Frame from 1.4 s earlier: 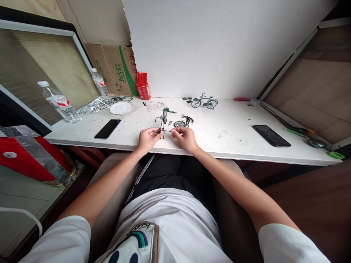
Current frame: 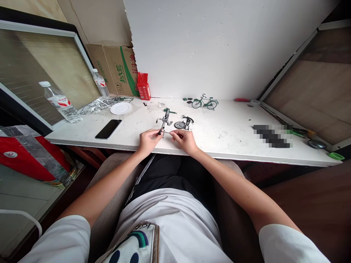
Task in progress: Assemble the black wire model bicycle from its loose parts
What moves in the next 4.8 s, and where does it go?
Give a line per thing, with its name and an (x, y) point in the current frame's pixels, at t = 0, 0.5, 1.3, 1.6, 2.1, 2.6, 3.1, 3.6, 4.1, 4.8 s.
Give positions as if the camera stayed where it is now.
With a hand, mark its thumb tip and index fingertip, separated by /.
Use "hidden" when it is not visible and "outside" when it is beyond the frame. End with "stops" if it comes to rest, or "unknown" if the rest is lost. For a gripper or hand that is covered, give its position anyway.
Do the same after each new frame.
small screwdriver: (169, 133) (169, 133) (169, 134) (169, 134) (169, 134) (169, 134) (169, 133) (168, 134) (169, 136) (293, 124)
right hand: (170, 132)/(171, 138) (171, 133)/(171, 134) (170, 134)/(173, 137) (170, 134)/(172, 136) (170, 135)/(171, 137) (170, 134)/(173, 137) (170, 135)/(171, 136) (169, 136)/(167, 137) (170, 134)/(168, 138) (268, 129)/(286, 130)

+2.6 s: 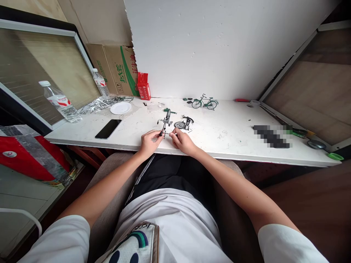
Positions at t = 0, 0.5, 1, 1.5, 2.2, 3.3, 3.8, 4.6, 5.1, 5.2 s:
small screwdriver: (169, 134) (169, 133) (168, 134) (169, 136) (292, 124) (293, 129) (290, 130) (285, 128) stops
right hand: (170, 134)/(173, 137) (170, 135)/(171, 136) (169, 136)/(167, 137) (170, 134)/(168, 138) (268, 129)/(286, 130) (275, 134)/(287, 135) (273, 138)/(285, 136) (258, 134)/(279, 132) (254, 133)/(284, 128) (255, 133)/(285, 128)

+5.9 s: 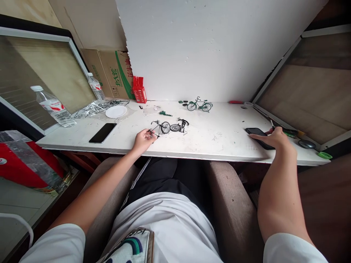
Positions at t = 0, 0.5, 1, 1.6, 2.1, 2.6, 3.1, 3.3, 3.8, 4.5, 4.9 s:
black model bicycle frame with front wheel: (159, 129) (159, 130) (157, 125) (158, 120) (158, 120) (161, 120) (161, 124) (163, 125) (161, 128) stops
small screwdriver: (273, 125) (267, 125) (195, 120) hidden hidden (180, 114) (173, 122) (170, 125) (169, 124) (168, 126) (167, 127)
left hand: (158, 137)/(154, 133) (159, 138)/(155, 133) (157, 132)/(151, 130) (157, 127)/(154, 127) (157, 127)/(153, 127) (161, 129)/(156, 128) (162, 133)/(157, 129) (161, 132)/(159, 128) stops
right hand: (249, 134)/(268, 133) (247, 130)/(264, 126) (190, 128)/(197, 123) (188, 126)/(190, 124) (184, 126)/(185, 125) (173, 120)/(176, 121) (170, 129)/(170, 130) (169, 132)/(167, 132) stops

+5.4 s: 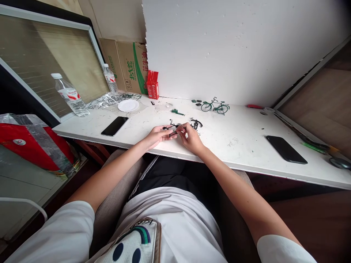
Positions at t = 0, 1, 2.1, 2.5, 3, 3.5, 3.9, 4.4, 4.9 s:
black model bicycle frame with front wheel: (173, 128) (175, 125) (174, 127) (173, 128) (174, 127) (174, 128) (174, 127) (174, 126) (170, 122)
small screwdriver: (182, 127) (184, 119) (181, 124) (180, 125) (180, 125) (181, 125) (181, 125) (181, 126) (179, 129)
left hand: (172, 131)/(173, 126) (172, 130)/(171, 125) (172, 131)/(173, 126) (172, 131)/(173, 126) (173, 132)/(174, 126) (174, 133)/(173, 127) (174, 134)/(174, 125) (175, 135)/(173, 127) (172, 130)/(165, 128)
right hand: (179, 131)/(181, 132) (187, 123)/(184, 120) (183, 126)/(181, 124) (183, 126)/(181, 124) (181, 126)/(180, 125) (181, 128)/(180, 118) (181, 126)/(177, 120) (179, 129)/(176, 123) (181, 130)/(173, 127)

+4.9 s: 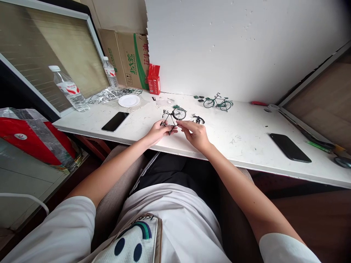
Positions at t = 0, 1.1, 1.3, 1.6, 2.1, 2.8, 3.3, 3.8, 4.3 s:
black model bicycle frame with front wheel: (172, 118) (166, 114) (167, 114) (168, 113) (171, 115) (172, 116) (172, 117) (172, 116) (169, 115)
right hand: (183, 126)/(175, 123) (177, 130)/(176, 128) (179, 128)/(177, 127) (180, 125)/(180, 128) (180, 126)/(183, 133) (179, 128)/(181, 131) (179, 127)/(181, 130) (178, 128)/(180, 128) (184, 123)/(185, 128)

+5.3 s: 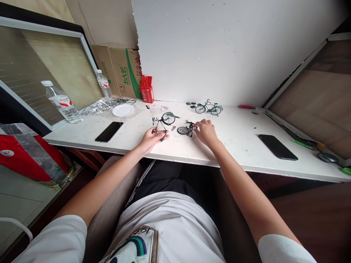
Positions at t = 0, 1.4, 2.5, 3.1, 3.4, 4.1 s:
small screwdriver: (196, 126) (204, 130) stops
miniature bicycle chain loop: (173, 128) (175, 131) (170, 137) stops
right hand: (195, 129)/(194, 128) (179, 130)/(177, 131) (174, 136)/(174, 137) stops

